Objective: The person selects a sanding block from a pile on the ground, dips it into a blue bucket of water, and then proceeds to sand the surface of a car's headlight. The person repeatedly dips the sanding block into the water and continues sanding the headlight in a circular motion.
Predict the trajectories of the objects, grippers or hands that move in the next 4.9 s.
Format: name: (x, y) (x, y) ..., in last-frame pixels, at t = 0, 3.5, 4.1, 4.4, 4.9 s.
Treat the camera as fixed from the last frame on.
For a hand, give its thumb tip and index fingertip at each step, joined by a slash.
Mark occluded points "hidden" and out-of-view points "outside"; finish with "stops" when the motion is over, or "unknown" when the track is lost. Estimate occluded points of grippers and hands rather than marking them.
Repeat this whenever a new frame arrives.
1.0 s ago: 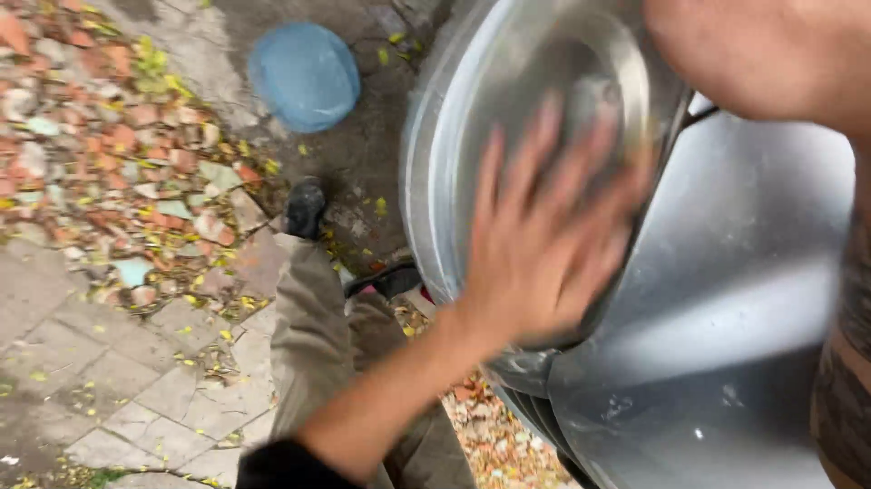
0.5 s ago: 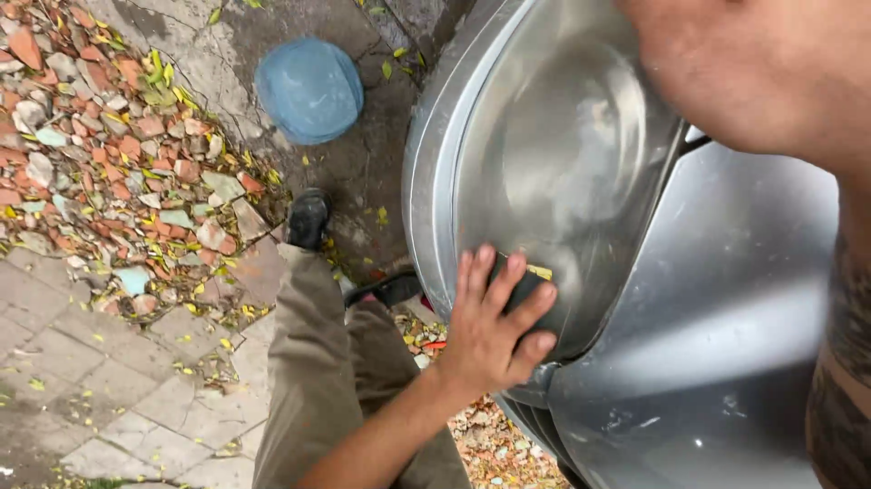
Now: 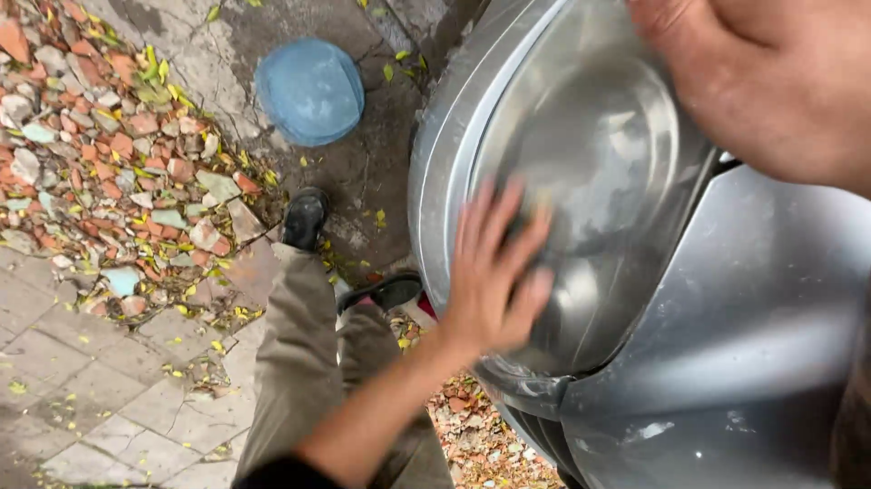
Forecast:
black and yellow sanding block: (513, 247) hidden (627, 131) (637, 267) (581, 327)
left hand: (548, 273)/(548, 212) (639, 161)/(653, 65) (698, 181)/(727, 74) (692, 272)/(705, 185) (584, 362)/(616, 317)
right hand: outside/(665, 71) outside outside outside outside

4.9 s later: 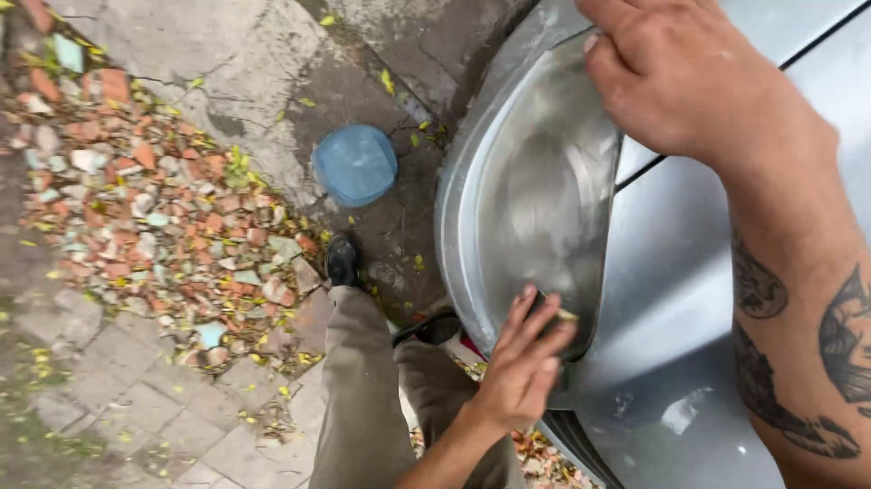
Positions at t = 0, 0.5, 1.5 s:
black and yellow sanding block: (546, 329) (405, 191) (306, 317)
left hand: (553, 355)/(566, 318) (386, 143)/(438, 128) (368, 297)/(326, 314)
right hand: (606, 51)/(592, 14) (564, 84)/(561, 5) (328, 326)/(360, 302)

